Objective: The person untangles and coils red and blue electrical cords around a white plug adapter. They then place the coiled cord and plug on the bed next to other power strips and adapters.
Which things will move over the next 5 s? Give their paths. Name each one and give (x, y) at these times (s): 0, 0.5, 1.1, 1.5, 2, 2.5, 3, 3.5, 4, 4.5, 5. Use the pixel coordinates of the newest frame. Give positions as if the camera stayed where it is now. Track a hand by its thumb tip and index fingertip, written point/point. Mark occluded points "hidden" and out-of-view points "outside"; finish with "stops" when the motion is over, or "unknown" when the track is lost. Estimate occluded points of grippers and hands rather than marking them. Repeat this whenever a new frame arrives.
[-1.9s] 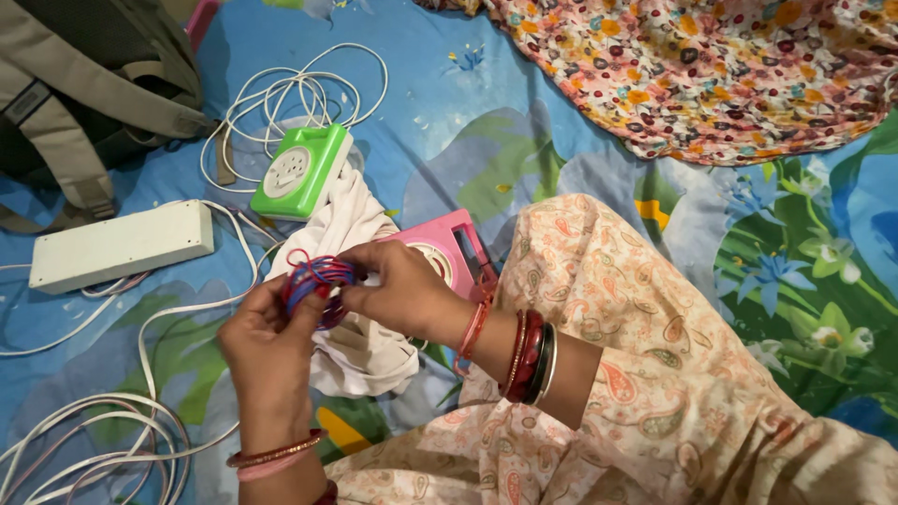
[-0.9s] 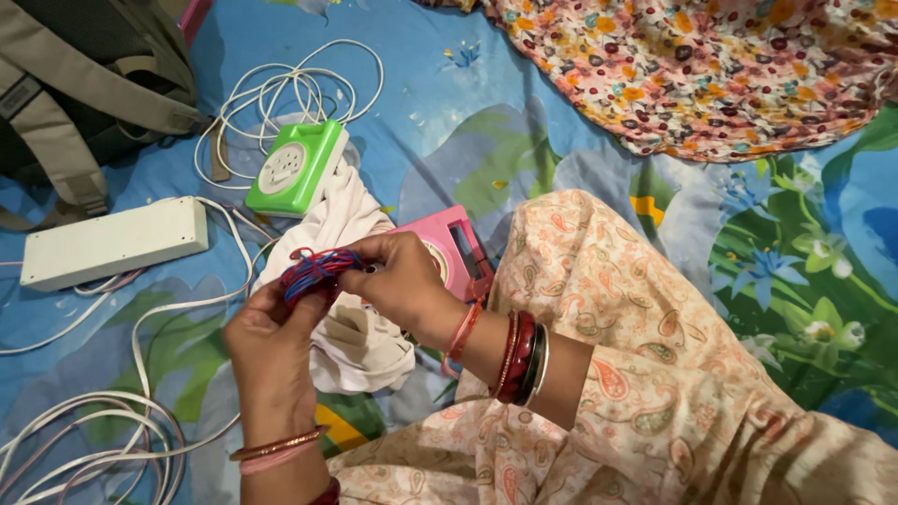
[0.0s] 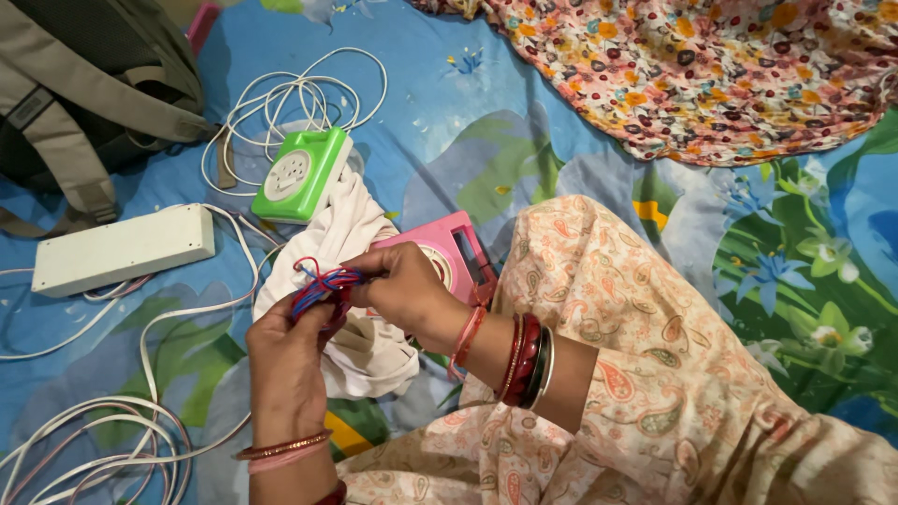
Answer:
red and blue cord with white plug and bulb holder: (328, 288) (316, 299) (309, 298) (310, 303) (319, 308) (320, 311) (320, 304) (321, 302) (317, 300) (323, 296) (285, 312)
left hand: (324, 302)/(325, 287) (317, 311)/(316, 293) (308, 313)/(305, 296) (307, 317)/(284, 286) (316, 320)/(283, 274) (317, 330)/(286, 304) (318, 321)/(272, 294) (316, 333)/(300, 306) (292, 328)/(320, 303) (293, 300)/(274, 283) (215, 299)/(212, 293)
right hand: (347, 296)/(335, 279) (340, 301)/(339, 279) (336, 304)/(334, 288) (341, 315)/(326, 300) (353, 313)/(334, 309) (347, 317)/(342, 306) (336, 298)/(329, 281) (350, 298)/(330, 286) (338, 289)/(326, 281) (337, 288)/(340, 286) (336, 289)/(348, 304)

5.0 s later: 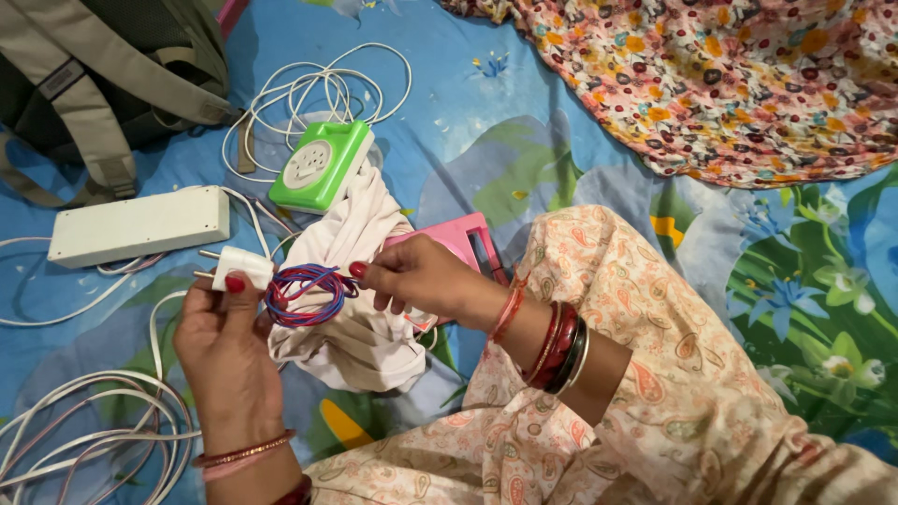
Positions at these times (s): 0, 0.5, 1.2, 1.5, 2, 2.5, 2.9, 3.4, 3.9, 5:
red and blue cord with white plug and bulb holder: (306, 293) (331, 278) (344, 283) (327, 289) (325, 294) (348, 312) (320, 295) (331, 283) (332, 285) (378, 238)
left hand: (241, 275)/(237, 269) (300, 281)/(276, 269) (345, 300)/(323, 260) (295, 282)/(270, 267) (255, 281)/(261, 275) (255, 279)/(283, 273) (210, 285)/(243, 271) (211, 283)/(239, 275) (264, 294)/(246, 265) (381, 330)/(369, 281)
right hand: (357, 275)/(366, 291) (368, 272)/(360, 256) (354, 266)/(344, 248) (355, 292)/(334, 250) (358, 270)/(342, 252) (346, 269)/(334, 284) (331, 322)/(339, 302) (343, 278)/(340, 290) (344, 275)/(348, 301) (389, 227)/(381, 243)

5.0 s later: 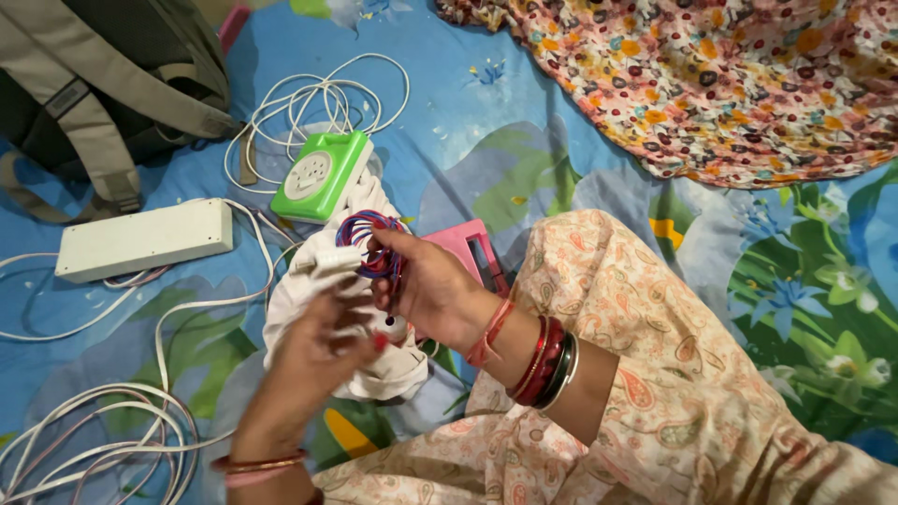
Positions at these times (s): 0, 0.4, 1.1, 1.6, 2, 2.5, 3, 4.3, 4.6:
red and blue cord with white plug and bulb holder: (370, 244) (380, 234) (371, 255) (362, 265) (353, 268) (356, 260) (355, 254) (343, 303) (337, 321)
left hand: (375, 336)/(363, 287) (381, 336)/(388, 329) (235, 303)/(214, 279) (171, 310)/(168, 307) (130, 319)/(162, 306) (152, 313)/(194, 291) (194, 303)/(212, 276) (114, 325)/(133, 303) (76, 337)/(112, 314)
right hand: (381, 234)/(373, 249) (393, 229)/(384, 238) (357, 275)/(358, 272) (356, 299)/(369, 279) (349, 304)/(357, 280) (344, 292)/(360, 291) (356, 277)/(352, 274) (369, 330)/(352, 309) (368, 333)/(346, 325)

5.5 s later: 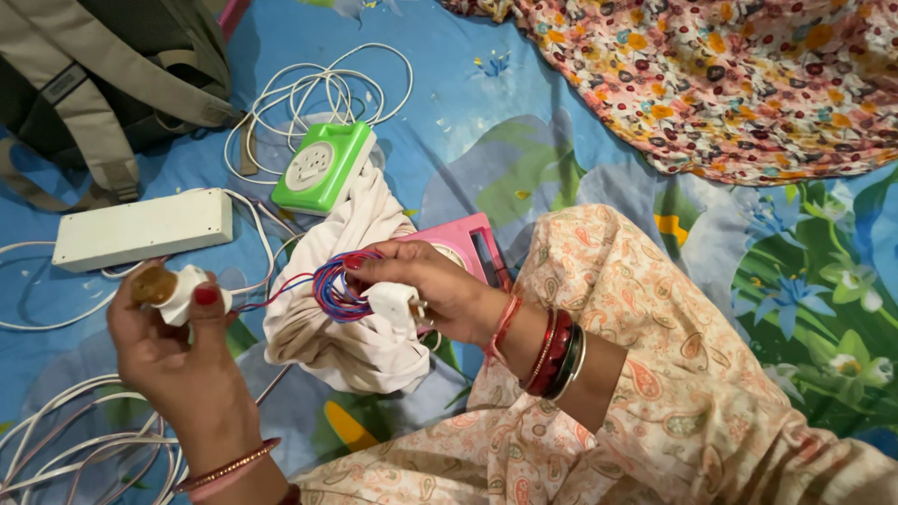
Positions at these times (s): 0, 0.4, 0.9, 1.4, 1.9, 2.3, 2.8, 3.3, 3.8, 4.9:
red and blue cord with white plug and bulb holder: (344, 286) (357, 276) (361, 269) (348, 267) (350, 274) (354, 285) (354, 316) (334, 280) (395, 231) (502, 140)
left hand: (209, 281)/(151, 269) (307, 298)/(265, 256) (338, 304)/(319, 255) (307, 295)/(282, 259) (307, 284)/(297, 270) (299, 278)/(293, 275) (323, 329)/(330, 293) (307, 301)/(306, 275) (365, 253)/(365, 238) (495, 143)/(479, 141)
right hand: (358, 270)/(344, 275) (358, 269)/(351, 279) (365, 291)/(355, 279) (356, 279)/(339, 271) (343, 320)/(332, 281) (343, 296)/(338, 299) (345, 317)/(336, 315) (342, 295)/(332, 263) (395, 254)/(391, 215) (509, 174)/(510, 159)

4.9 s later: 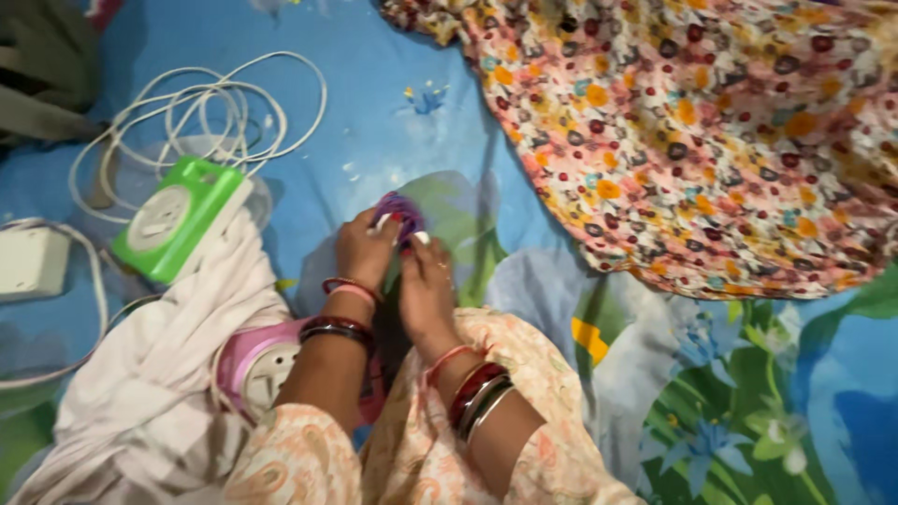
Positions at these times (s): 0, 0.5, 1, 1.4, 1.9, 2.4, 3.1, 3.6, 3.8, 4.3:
red and blue cord with white plug and bulb holder: (398, 220) (399, 224) (396, 240) stops
white cloth: (166, 358) (166, 358) (166, 358) (166, 358) (266, 377) (142, 436) outside outside outside outside
pink extension cord reel: (274, 376) (274, 376) (274, 376) (274, 376) (342, 389) (303, 399) (286, 414) (261, 402) (264, 407) (270, 375)
left hand: (400, 217)/(385, 210) (373, 220)/(342, 222) (340, 249)/(339, 253) (275, 331)/(273, 318) (240, 393)/(211, 374) (12, 406)/(53, 392) outside outside outside (201, 403)/(190, 389)
right hand: (408, 257)/(415, 237) (394, 271)/(404, 237) (394, 278)/(397, 243) (419, 309)/(412, 293) (375, 395)/(368, 339) (338, 377)/(392, 307) (318, 387)/(359, 326) (291, 364)/(305, 306) (313, 397)/(316, 326) (313, 333)/(313, 285)

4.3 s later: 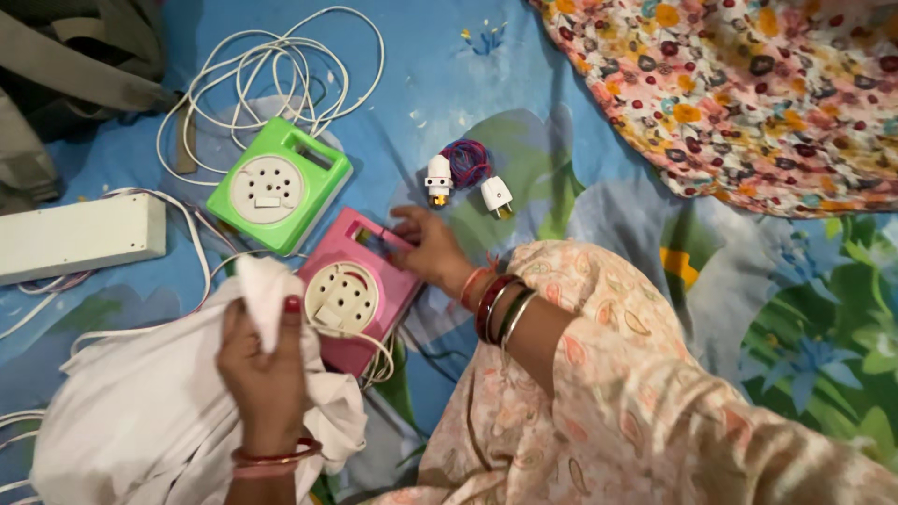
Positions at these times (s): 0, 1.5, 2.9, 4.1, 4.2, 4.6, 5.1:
white cloth: (189, 393) (218, 348) (209, 360) (210, 343) (202, 335) (203, 328) (191, 321)
pink extension cord reel: (348, 292) (348, 269) (326, 285) stops
left hand: (295, 304)/(284, 291) (342, 302)/(319, 265) (286, 347)/(262, 311) (325, 273)/(318, 252) (314, 280)/(318, 262) (302, 260)/(312, 244) (310, 294)/(330, 283)
right hand: (388, 258)/(390, 211) (377, 233)/(371, 230) (378, 235)/(370, 225) (381, 228)/(370, 215) (383, 228)/(370, 212) stops

